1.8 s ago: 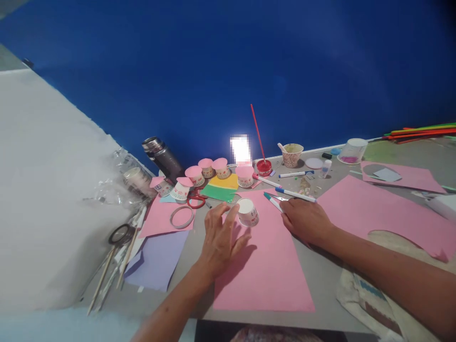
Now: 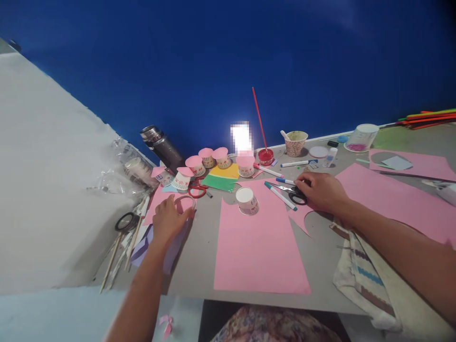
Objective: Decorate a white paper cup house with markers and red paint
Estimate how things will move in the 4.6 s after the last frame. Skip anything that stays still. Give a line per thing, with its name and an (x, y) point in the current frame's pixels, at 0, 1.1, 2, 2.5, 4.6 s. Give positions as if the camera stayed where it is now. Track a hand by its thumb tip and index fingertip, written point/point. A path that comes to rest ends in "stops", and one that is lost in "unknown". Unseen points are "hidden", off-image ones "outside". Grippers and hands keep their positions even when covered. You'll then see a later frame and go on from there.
white paper cup with drawn blue window: (247, 200) (247, 200) (245, 216) (221, 179) (219, 170)
thin gray ring: (185, 203) (185, 203) (185, 203) (185, 203) (254, 200)
left hand: (191, 206)/(175, 196) (274, 314)/(265, 249) (245, 218)/(240, 197) (222, 182)/(218, 171) (252, 219)/(242, 185)
right hand: (299, 181)/(298, 187) (281, 192)/(275, 186) stops

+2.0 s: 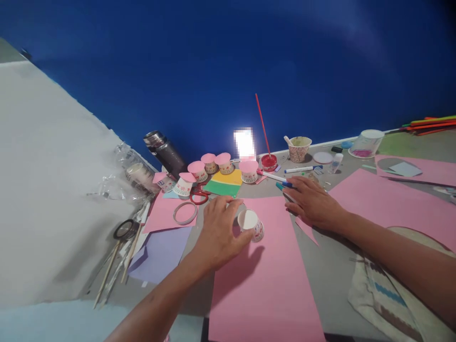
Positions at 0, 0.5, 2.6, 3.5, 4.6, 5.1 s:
white paper cup with drawn blue window: (251, 225) (224, 186) (222, 177) stops
thin gray ring: (185, 213) (185, 213) (259, 207) stops
left hand: (250, 228)/(244, 205) (225, 189)/(221, 177) (256, 228)/(245, 192) (255, 224)/(259, 226) (249, 222)/(259, 225) (249, 223)/(258, 226)

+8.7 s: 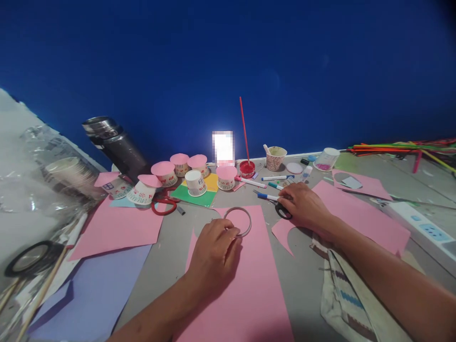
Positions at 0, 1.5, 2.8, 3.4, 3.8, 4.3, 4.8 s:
white marker with pink ends: (252, 182) (258, 213) (240, 190) (221, 203) (232, 194) (261, 198) (268, 233)
pink marker cap: (238, 179) (235, 222) (214, 232) stops
left hand: (236, 238)/(242, 238) (232, 223)/(227, 234) (255, 260)/(248, 254) (255, 258)/(247, 251) (255, 257)/(246, 253) (247, 251)/(248, 246) (234, 245)/(243, 214)
right hand: (282, 196)/(280, 200) (262, 208)/(261, 209) (228, 183)/(241, 194) (209, 197)/(223, 203) (223, 188)/(235, 200) (255, 195)/(261, 208) (259, 235)/(258, 238)

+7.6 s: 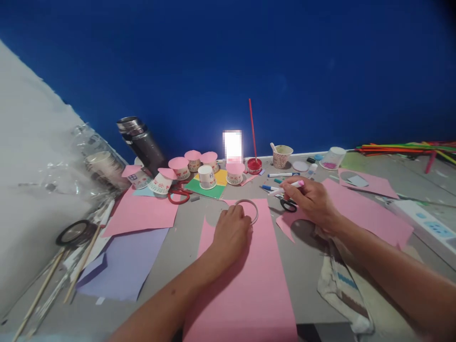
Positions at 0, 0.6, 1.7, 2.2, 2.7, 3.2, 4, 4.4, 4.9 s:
thin gray ring: (246, 212) (199, 203) stops
pink paper sheet with one round cutout: (242, 274) (242, 274) (242, 274) (242, 274) (229, 273) (221, 275) (219, 284) (228, 281) (214, 244)
white marker with pink ends: (289, 188) (295, 188) (267, 210) (262, 209) (267, 188) (261, 190) stops
pink marker cap: (223, 219) (223, 219) (244, 217) (241, 216) (257, 180) (253, 180) stops
black-handled scissors: (284, 200) (284, 200) (284, 200) (284, 200) (284, 200) (284, 200) (292, 200) (298, 188) (293, 191)
left hand: (246, 226)/(247, 230) (202, 209)/(206, 208) (249, 217)/(247, 216) (243, 220)/(242, 208) (254, 323)/(257, 255) outside/(249, 264) (233, 310)/(227, 260) (201, 264)/(192, 271) (210, 221)/(211, 202)
right hand: (283, 183)/(282, 189) (294, 181)/(289, 187) (270, 206)/(269, 209) (267, 202)/(264, 205) (272, 197)/(265, 197) (302, 185)/(299, 189) (299, 202)/(306, 207) (298, 192)/(298, 190) (287, 203)/(282, 200)

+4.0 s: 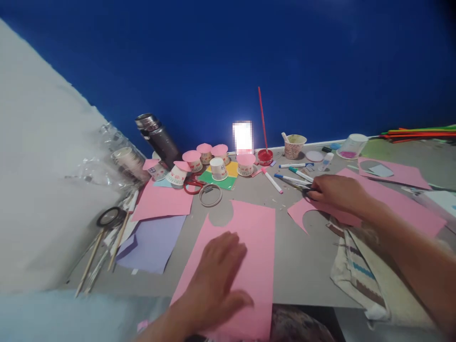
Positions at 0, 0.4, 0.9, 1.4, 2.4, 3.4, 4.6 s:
pink paper sheet with one round cutout: (232, 264) (240, 262) (227, 229) (232, 223) (262, 214) (219, 210) (218, 208)
black-handled scissors: (304, 190) (310, 179) (311, 179) (307, 179) (333, 169) (268, 196) (269, 196)
left hand: (245, 287)/(239, 244) (215, 246)/(207, 252) (222, 208)/(223, 191) (232, 199)/(236, 185) (264, 230)/(266, 212) (214, 218)/(222, 203) (214, 216)/(230, 208)
right hand: (311, 192)/(319, 197) (310, 182)/(310, 180) (298, 192)/(293, 190) (288, 197)/(289, 190) (296, 194)/(302, 192) (275, 213)/(280, 244) (273, 215)/(286, 248)

